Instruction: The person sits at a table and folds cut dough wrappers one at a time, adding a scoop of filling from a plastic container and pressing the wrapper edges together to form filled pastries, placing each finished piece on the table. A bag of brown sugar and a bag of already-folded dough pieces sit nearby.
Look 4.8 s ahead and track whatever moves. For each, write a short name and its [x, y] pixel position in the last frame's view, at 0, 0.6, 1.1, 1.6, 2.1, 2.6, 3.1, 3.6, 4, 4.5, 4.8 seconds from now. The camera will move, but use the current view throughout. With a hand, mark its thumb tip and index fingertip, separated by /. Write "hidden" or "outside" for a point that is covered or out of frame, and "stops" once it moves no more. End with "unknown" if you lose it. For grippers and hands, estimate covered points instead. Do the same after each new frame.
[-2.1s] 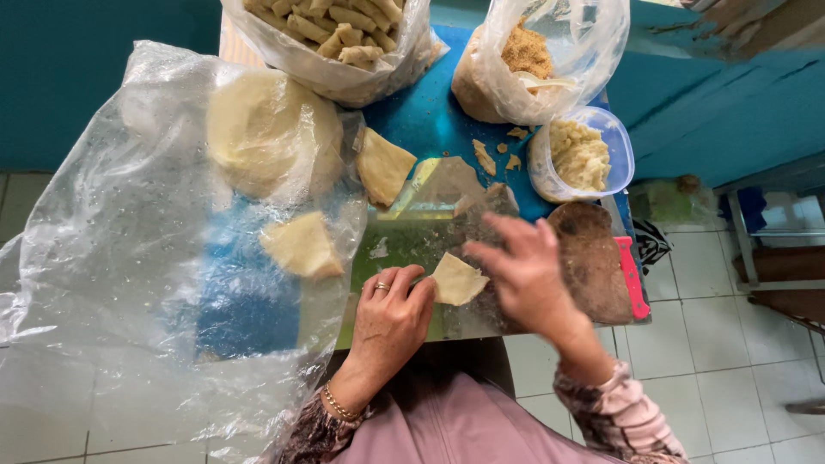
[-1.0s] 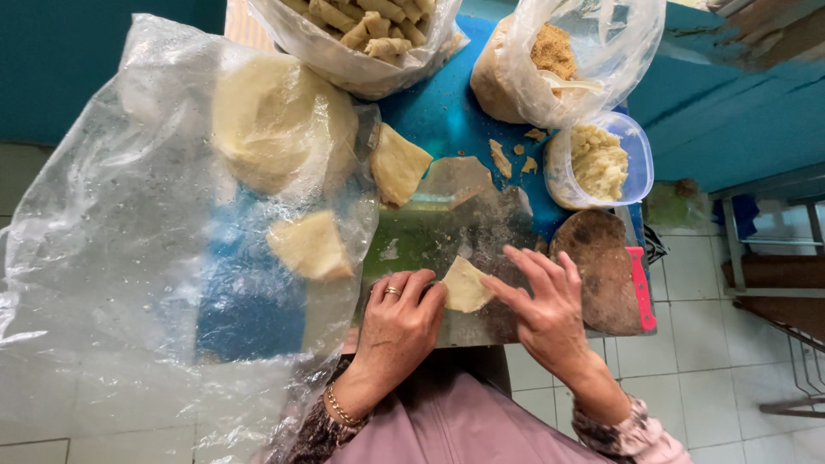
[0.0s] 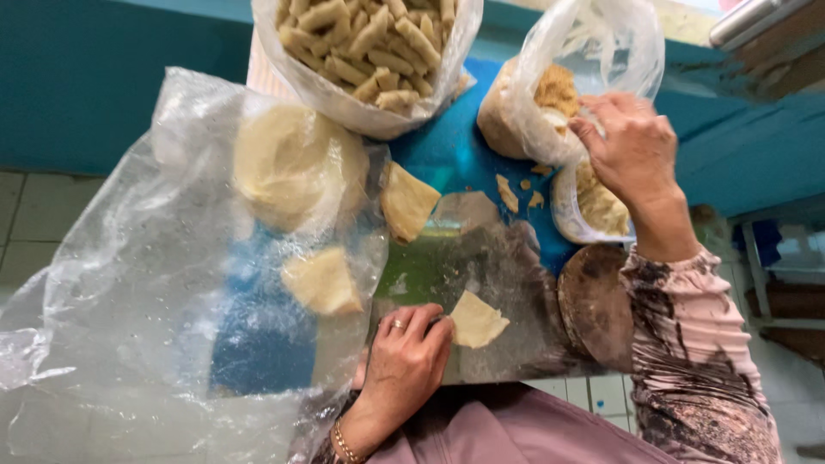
small white plastic spoon: [562, 120] [552, 110] [559, 107] [562, 136] [478, 313] [488, 309] [489, 310] [497, 308] [582, 199] [598, 94] [591, 101]
left hand: [445, 340]/[448, 324] [439, 340]/[443, 327] [437, 344]/[444, 331] [442, 337]/[438, 325] [438, 328]/[439, 313] [451, 340]/[468, 313] [447, 346]/[471, 317] [454, 341]/[463, 315] [459, 344]/[464, 308] [460, 345]/[460, 319] [461, 349]/[459, 323]
right hand: [572, 123]/[583, 110] [566, 112]/[577, 110] [578, 96]/[570, 95] [586, 131]/[577, 128] [496, 303]/[492, 295] [509, 308]/[501, 298] [509, 310]/[502, 299] [521, 304]/[516, 296] [611, 220]/[605, 216] [626, 82]/[621, 84] [575, 106]/[578, 108]

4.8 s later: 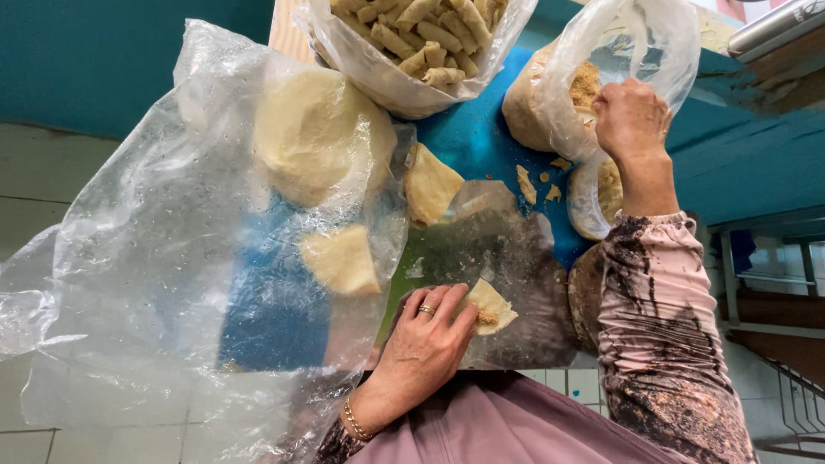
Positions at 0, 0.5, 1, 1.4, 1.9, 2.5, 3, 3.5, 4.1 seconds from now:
small white plastic spoon: [616, 97] [607, 113] stops
dough wrapper with brown filling: [490, 309] [484, 308] [475, 306] [474, 307] [476, 305] [476, 297] stops
left hand: [470, 335]/[470, 310] [455, 319]/[455, 298] [451, 317]/[445, 314] [455, 323]/[455, 309] [456, 336]/[475, 319] [451, 328]/[468, 312] [461, 313]/[467, 308] [465, 308]/[463, 306] [464, 323]/[472, 309]
right hand: [594, 101]/[596, 104] [560, 242]/[564, 236] [500, 320]/[507, 317] [498, 322]/[500, 311] [482, 341]/[489, 317] [480, 317]/[481, 309] [484, 322]/[483, 308] [482, 311]/[484, 304] [478, 312]/[481, 306]

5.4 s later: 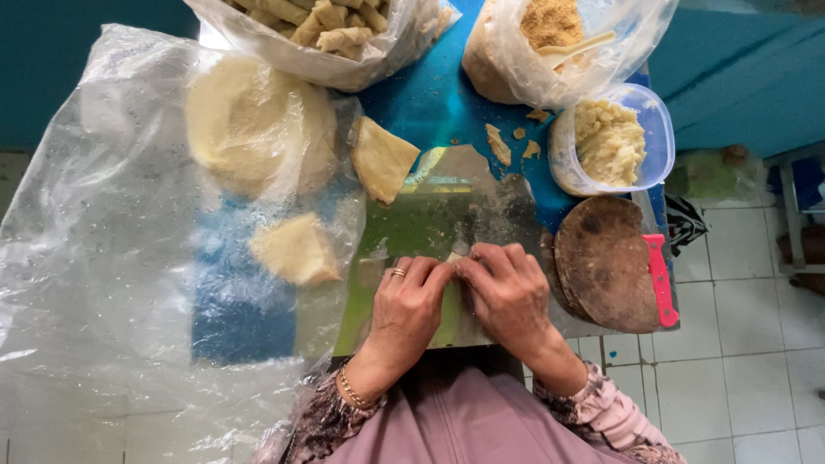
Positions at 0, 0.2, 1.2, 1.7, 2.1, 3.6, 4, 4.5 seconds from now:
dough wrapper with brown filling: [455, 260] [450, 259] outside hidden hidden hidden hidden hidden
small stack of dough wrappers: [383, 160] [383, 160] [383, 160] [383, 160] [381, 153] [431, 261] [438, 269] [443, 274]
thin dough wrapper: hidden hidden hidden hidden hidden hidden [479, 231] [464, 174]
left hand: [439, 282]/[448, 268] [435, 274]/[446, 258] [445, 262]/[450, 252] [445, 267]/[448, 257] [451, 272]/[456, 263] [435, 268]/[426, 262] [441, 280]/[430, 279] [450, 282]/[437, 284]
right hand: [466, 276]/[460, 262] [458, 290]/[457, 256] outside outside [370, 173]/[387, 136] [460, 261]/[453, 251] [505, 218]/[499, 213] [482, 201]/[472, 188]

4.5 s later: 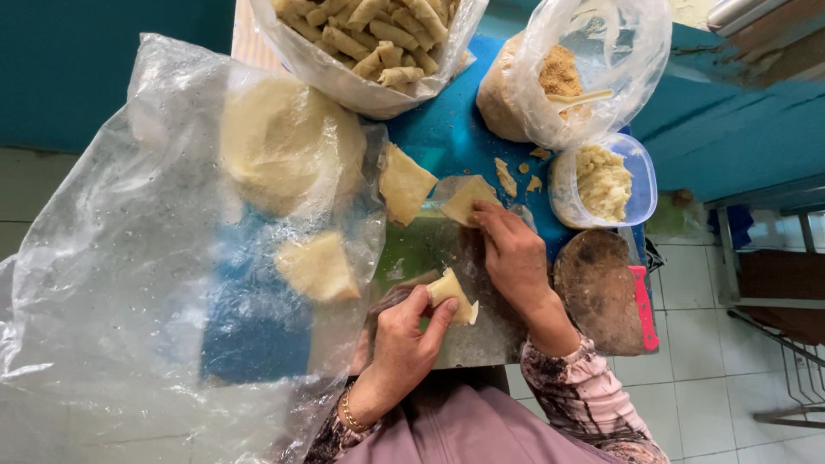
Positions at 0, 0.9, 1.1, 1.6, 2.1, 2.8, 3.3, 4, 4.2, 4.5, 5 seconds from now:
small stack of dough wrappers: [449, 294] [443, 281] [444, 278] [433, 272] [437, 280] [442, 279] [441, 288] stops
thin dough wrapper: hidden hidden hidden hidden hidden [464, 292] [505, 235] [468, 220] [466, 222] stops
left hand: [454, 302]/[441, 303] [436, 290]/[434, 278] [440, 290]/[438, 272] [439, 290]/[436, 279] [446, 298]/[439, 286] stops
right hand: [482, 226]/[474, 213] [501, 203]/[497, 196] [517, 173]/[506, 155] [454, 293]/[462, 272] [464, 293]/[462, 281] [467, 284]/[464, 276] [534, 222]/[527, 217] [467, 238]/[469, 224] [463, 244]/[468, 222] [485, 235]/[485, 220] [491, 232]/[501, 227]

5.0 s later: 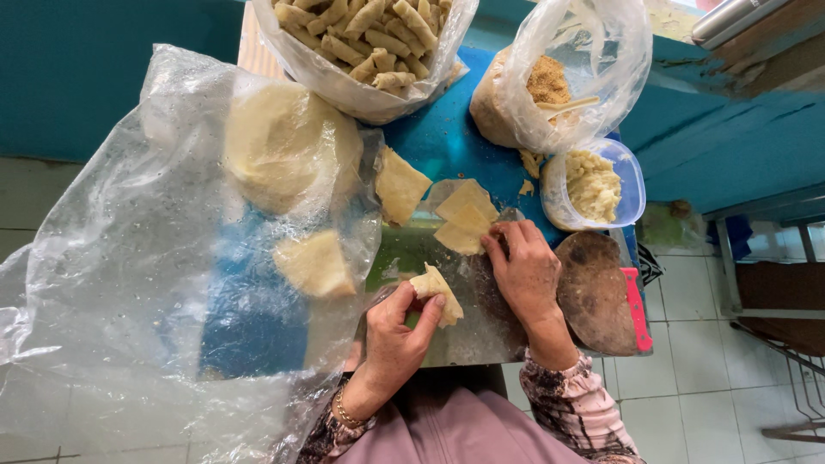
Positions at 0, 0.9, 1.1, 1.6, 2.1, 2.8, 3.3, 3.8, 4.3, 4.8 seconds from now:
small stack of dough wrappers: [437, 291] [434, 292] [433, 292] [431, 291] [428, 290] [430, 294] [423, 297] [418, 297] [423, 295] [433, 283]
thin dough wrapper: hidden hidden hidden hidden hidden [453, 298] [486, 266] [490, 253] [468, 251] [464, 249]
left hand: [442, 298]/[435, 292] [441, 302]/[435, 295] [440, 301]/[434, 294] [440, 301]/[433, 298] [438, 299]/[429, 299] [444, 306]/[434, 296] [427, 309]/[422, 292] [426, 306]/[422, 296] [431, 304]/[426, 294] [443, 299]/[440, 289]
right hand: [486, 237]/[496, 233] [456, 294]/[457, 286] [453, 293]/[455, 286] [452, 292]/[453, 287] [447, 295]/[448, 293] [466, 293]/[459, 293] [511, 269]/[506, 261] [511, 242]/[505, 237] [486, 276]/[472, 257] [451, 315]/[459, 291]

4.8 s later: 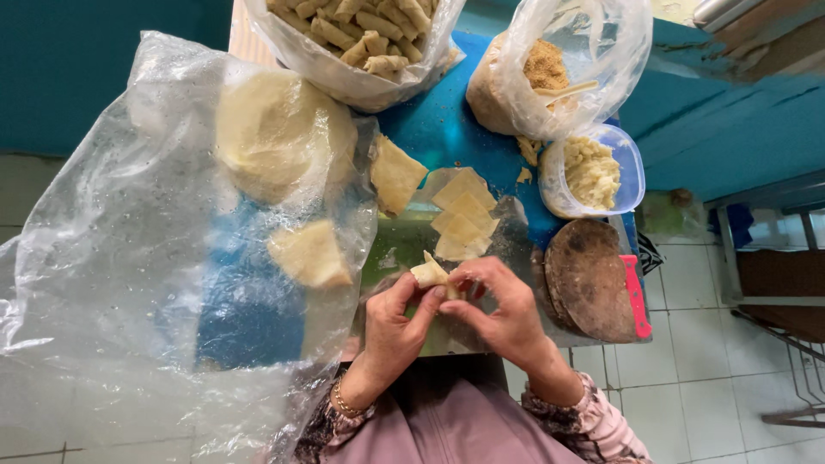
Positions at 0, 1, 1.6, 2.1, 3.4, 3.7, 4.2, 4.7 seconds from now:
small stack of dough wrappers: [431, 273] [421, 285] [406, 286] [409, 282] [419, 285] [404, 286] [410, 280] [448, 310]
thin dough wrapper: hidden [504, 266] [456, 273] [488, 238] [457, 260] stops
thin dough wrapper: hidden hidden hidden hidden [479, 279] [499, 248] [457, 288] [463, 284]
left hand: [441, 289]/[438, 279] [418, 300]/[413, 285] [417, 293]/[411, 282] [420, 289]/[415, 279] [414, 288]/[424, 281] [398, 292]/[407, 280] [404, 286]/[413, 275] [442, 316]/[454, 306]
right hand: [450, 305]/[457, 281] [532, 257]/[523, 248] [480, 293]/[472, 283] [508, 254]/[505, 246] [509, 275]/[486, 264] [512, 276]/[504, 255] [483, 304]/[463, 283] [494, 303]/[462, 297]

